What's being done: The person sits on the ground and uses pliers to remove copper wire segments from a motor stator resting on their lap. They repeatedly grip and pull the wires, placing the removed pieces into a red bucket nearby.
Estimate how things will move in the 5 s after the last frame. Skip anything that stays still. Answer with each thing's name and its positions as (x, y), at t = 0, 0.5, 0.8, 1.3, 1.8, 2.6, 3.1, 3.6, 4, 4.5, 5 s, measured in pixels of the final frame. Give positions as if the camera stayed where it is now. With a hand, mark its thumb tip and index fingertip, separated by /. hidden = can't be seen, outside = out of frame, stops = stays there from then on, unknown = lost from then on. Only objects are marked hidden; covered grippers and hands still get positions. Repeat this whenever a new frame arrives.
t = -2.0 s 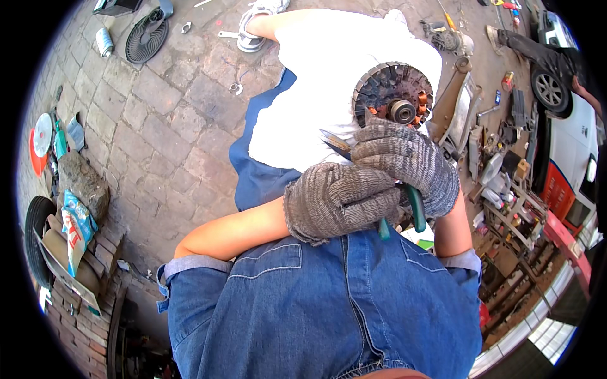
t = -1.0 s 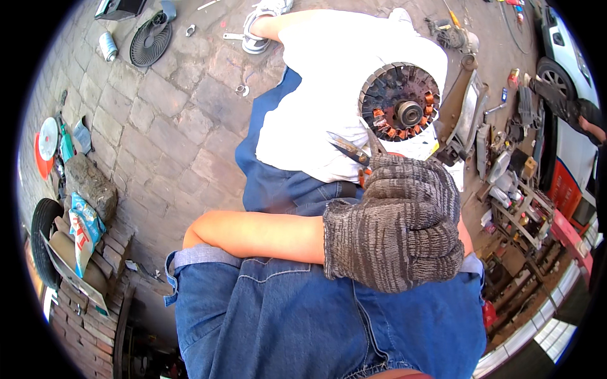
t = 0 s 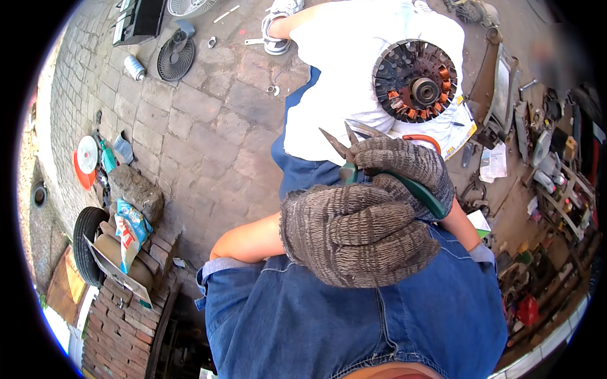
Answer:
green-handled needle-nose pliers: (365, 170) (399, 163) (403, 150) (410, 156) (414, 154) (416, 160) (416, 161) (417, 161) (418, 163) stops
left hand: (381, 245)/(418, 236) (420, 232)/(449, 223) (432, 232)/(460, 224) (426, 240)/(456, 234) (428, 242)/(459, 238) (401, 213)/(430, 214) (398, 213)/(414, 211) (409, 231)/(428, 222) (407, 226)/(423, 217) (412, 227)/(428, 218) (414, 204)/(424, 190)

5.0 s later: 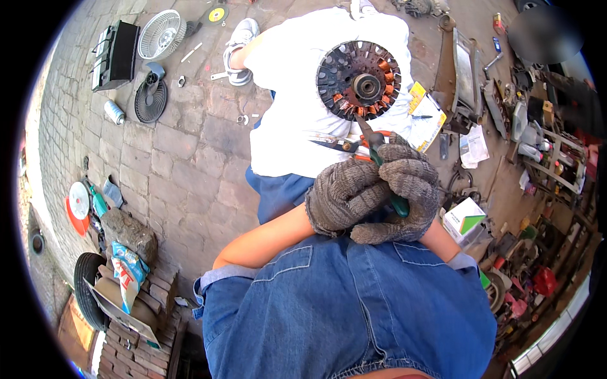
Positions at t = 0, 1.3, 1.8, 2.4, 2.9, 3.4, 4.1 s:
green-handled needle-nose pliers: (377, 153) (374, 157) (380, 154) (382, 157) (389, 153) (389, 145) (397, 139)
left hand: (381, 197)/(390, 182) (347, 125)/(343, 96) (352, 123)/(348, 98) (377, 183)/(388, 148) (385, 174)/(397, 135) (389, 172)/(402, 130) (394, 156)/(403, 119)
right hand: (362, 231)/(384, 184) (365, 235)/(371, 219) (378, 231)/(390, 207) (371, 172)/(377, 136) (350, 142)/(352, 107) (380, 164)/(385, 122) (405, 185)/(418, 139)

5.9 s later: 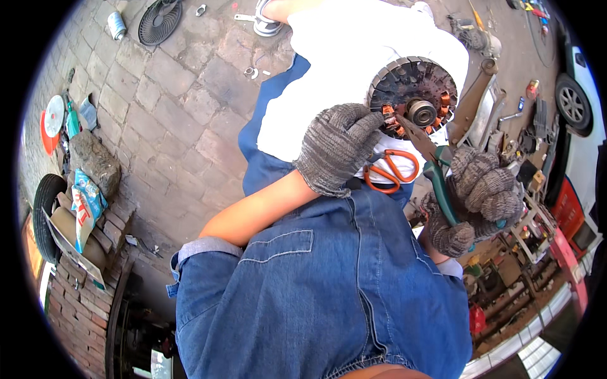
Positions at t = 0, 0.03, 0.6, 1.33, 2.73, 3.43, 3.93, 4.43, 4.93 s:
green-handled needle-nose pliers: (437, 162) (436, 160) (425, 126) (426, 117) (450, 176) (435, 170) (430, 166) (423, 157) (414, 191)
round motor stator with copper windings: (414, 99) (413, 99) (413, 100) (413, 101) (401, 99) (391, 89) (381, 84) (382, 82) (394, 91)
left hand: (375, 136)/(376, 121) (376, 136)/(377, 121) (375, 139)/(380, 122) (375, 138)/(378, 117) (364, 126)/(372, 101) (360, 107)/(360, 88) (346, 100)/(352, 81) (348, 97)/(352, 78) (356, 115)/(358, 90)
right hand: (448, 223)/(477, 180) (450, 222)/(479, 180) (471, 143)/(491, 108) (474, 94)/(475, 80) (503, 214)/(493, 208) (442, 190)/(439, 184) (425, 199)/(435, 188) (410, 191)/(434, 176) (399, 259)/(426, 247)

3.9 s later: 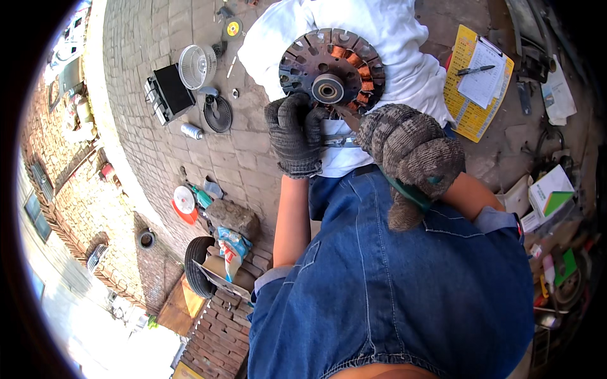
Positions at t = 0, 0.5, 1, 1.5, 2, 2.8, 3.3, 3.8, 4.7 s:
green-handled needle-nose pliers: (365, 135) (358, 128) (386, 164) (382, 155) (390, 162) (399, 153) (397, 154) (395, 149) (383, 130)
round motor stator with copper windings: (332, 74) (332, 72) (335, 74) (345, 72) (345, 72) (345, 72) (345, 72) (345, 72) (342, 51)
left hand: (319, 109)/(303, 97) (316, 106)/(300, 95) (316, 122)/(301, 105) (365, 136)/(347, 118) (387, 158)/(389, 140) (412, 172)/(391, 146) (410, 181)/(390, 140) (402, 176)/(385, 138) (362, 55)/(333, 37)
right hand: (387, 171)/(392, 153) (377, 167)/(385, 140) (407, 246)/(413, 231) (395, 251)/(406, 231) (404, 259)/(408, 229) (410, 171)/(405, 156) (410, 173)/(403, 154) (408, 164)/(403, 147) (387, 148)/(390, 134)

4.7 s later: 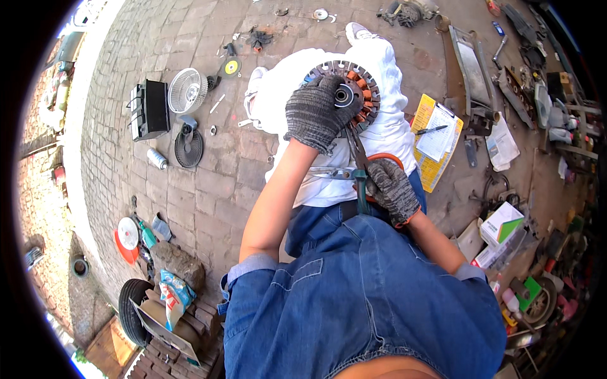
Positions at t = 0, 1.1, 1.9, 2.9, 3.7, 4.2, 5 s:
green-handled needle-nose pliers: (360, 170) (353, 159) (354, 158) (352, 155) (360, 159) (353, 163) (342, 172)
round motor stator with copper windings: (342, 98) (334, 88) stops
left hand: (357, 103)/(338, 86) (314, 136)/(298, 132) (369, 201)/(359, 185) (367, 194)/(360, 170) (374, 192)/(375, 181) (362, 207)/(368, 199) (348, 216)/(354, 195)
right hand: (364, 184)/(365, 174) (359, 173)/(357, 155) (348, 161)/(323, 161) (330, 170)/(329, 171) (340, 174)/(336, 172) (341, 175)/(345, 170) (342, 184)/(346, 164)

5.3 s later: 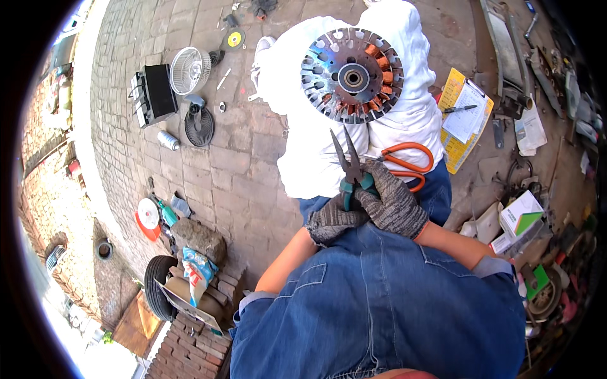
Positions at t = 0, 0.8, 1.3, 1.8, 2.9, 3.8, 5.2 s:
green-handled needle-nose pliers: (356, 180) (357, 167) (362, 162) (364, 158) (367, 155) (366, 153) (369, 158)
left hand: (366, 218)/(370, 197) (359, 214)/(368, 195) (358, 211)/(369, 194) (363, 206)/(373, 187) (366, 186)/(380, 171) (363, 179)/(382, 167) (373, 182)/(375, 172)
right hand: (359, 196)/(357, 165) (354, 184)/(358, 159) (360, 179)/(365, 156) (351, 171)/(346, 157) (343, 165)/(336, 163) (342, 163)/(337, 158) (356, 183)/(340, 156)

